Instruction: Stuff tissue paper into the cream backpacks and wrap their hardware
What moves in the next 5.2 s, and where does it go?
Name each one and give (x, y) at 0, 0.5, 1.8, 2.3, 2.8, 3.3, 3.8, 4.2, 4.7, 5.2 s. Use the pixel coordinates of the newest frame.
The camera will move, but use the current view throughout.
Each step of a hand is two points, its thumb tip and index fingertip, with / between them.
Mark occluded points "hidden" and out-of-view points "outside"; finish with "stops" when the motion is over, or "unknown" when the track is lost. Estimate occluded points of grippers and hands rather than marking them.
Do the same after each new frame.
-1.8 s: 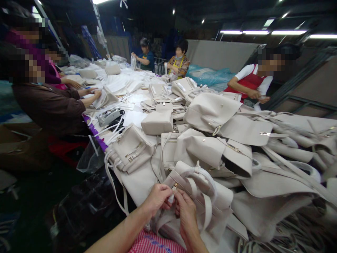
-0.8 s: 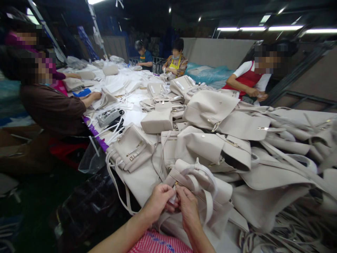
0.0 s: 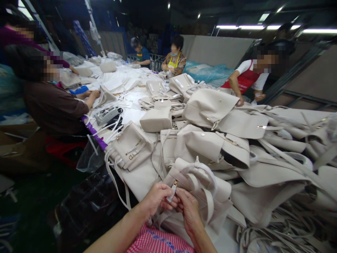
small white tissue wrap: (171, 195) (171, 194) (173, 187) (175, 186) (174, 188) (173, 190) stops
left hand: (176, 193)/(174, 196) (176, 189)/(173, 195) (178, 181)/(176, 188) (175, 184)/(178, 186) (179, 188)/(173, 192) (175, 190)/(173, 197) (175, 190)/(171, 197) (172, 193)/(172, 181) (173, 192)/(174, 189) (173, 190)/(173, 188)

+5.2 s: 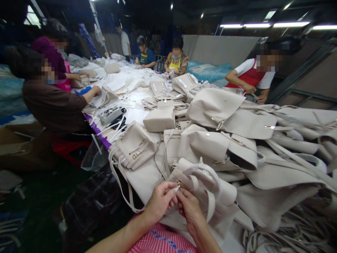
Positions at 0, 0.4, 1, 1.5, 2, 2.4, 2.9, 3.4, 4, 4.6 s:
small white tissue wrap: (176, 190) (175, 190) (177, 191) (175, 192) (176, 193) (173, 196) (175, 194) (175, 192) (175, 195) (175, 196)
left hand: (178, 190)/(177, 188) (176, 189)/(172, 184) (177, 193)/(172, 192) (178, 194)/(171, 191) (178, 202)/(172, 192) (178, 186)/(173, 192) (179, 194)/(173, 193) (178, 192)/(174, 195) (180, 191)/(176, 194) (178, 194)/(174, 196)
right hand: (175, 188)/(175, 195) (177, 194)/(176, 188) (175, 190)/(172, 193) (179, 192)/(172, 190) (175, 193)/(172, 191) (177, 193)/(170, 191) (179, 191)/(175, 191) (181, 193)/(178, 186) (180, 193)/(180, 191) (179, 194)/(176, 198)

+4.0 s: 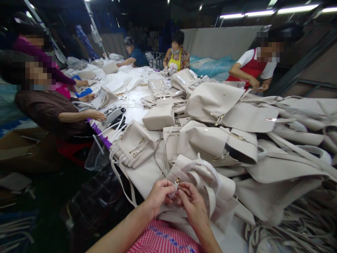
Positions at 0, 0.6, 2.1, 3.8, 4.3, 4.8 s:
cream backpack with wrapped handle: (200, 196) (199, 197) (199, 193) (196, 195) (204, 204) (199, 196)
small white tissue wrap: (173, 192) (174, 193) (174, 184) (183, 177) (183, 179) (176, 182)
left hand: (178, 187)/(174, 190) (176, 190)/(172, 192) (176, 185)/(172, 187) (186, 180)/(184, 180) (187, 181)/(180, 182) (179, 185)/(175, 188)
right hand: (177, 189)/(178, 187) (177, 191)/(175, 195) (175, 184)/(175, 180) unknown

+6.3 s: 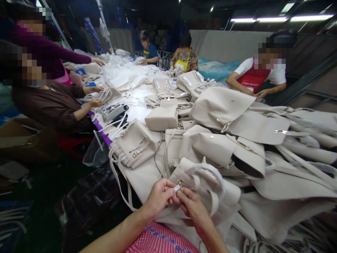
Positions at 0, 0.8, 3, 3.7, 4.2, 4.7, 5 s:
cream backpack with wrapped handle: (204, 200) (203, 199) (169, 176) (138, 105) stops
cream backpack with gold flap buckle: (220, 149) (220, 149) (220, 149) (220, 152) (207, 184) (210, 208) (217, 213)
left hand: (177, 189)/(175, 189) (178, 190)/(171, 184) (146, 156)/(148, 154) (191, 142)/(188, 141) (167, 168)/(160, 175) (177, 199)/(181, 198) (186, 206)/(189, 206)
right hand: (176, 190)/(177, 199) (180, 191)/(175, 186) unknown

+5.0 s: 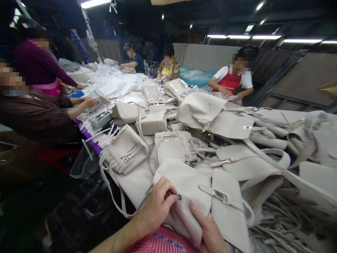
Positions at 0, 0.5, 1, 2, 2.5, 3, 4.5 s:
cream backpack with gold flap buckle: (199, 200) (195, 200) (191, 202) (195, 201) (202, 211) (205, 217) (207, 212)
left hand: (173, 198)/(175, 198) (172, 197)/(169, 204) (131, 163)/(131, 166) (227, 213)/(211, 214) (219, 211)/(214, 229) unknown
right hand: (192, 199)/(185, 193) (186, 201)/(180, 194) (186, 205)/(179, 198) (255, 238)/(234, 221) (241, 242)/(231, 214) (253, 249)/(233, 220) (236, 233)/(221, 212)

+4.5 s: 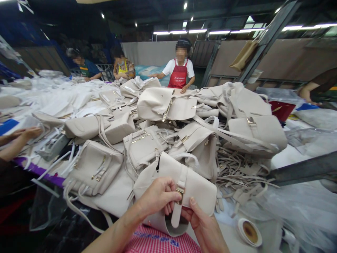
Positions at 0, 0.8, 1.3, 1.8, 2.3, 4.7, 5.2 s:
cream backpack with gold flap buckle: (176, 191) (174, 190) (170, 192) (170, 187) (165, 186) (156, 184) (156, 184)
left hand: (181, 197)/(176, 195) (162, 189)/(159, 193) (113, 195)/(119, 189) (161, 175)/(173, 171) (159, 179)/(172, 175) (190, 212)/(189, 210) (185, 215)/(184, 217)
right hand: (189, 197)/(184, 186) (188, 184)/(187, 175) (188, 188)/(181, 185) (202, 203)/(196, 202) (179, 202)/(178, 199) unknown

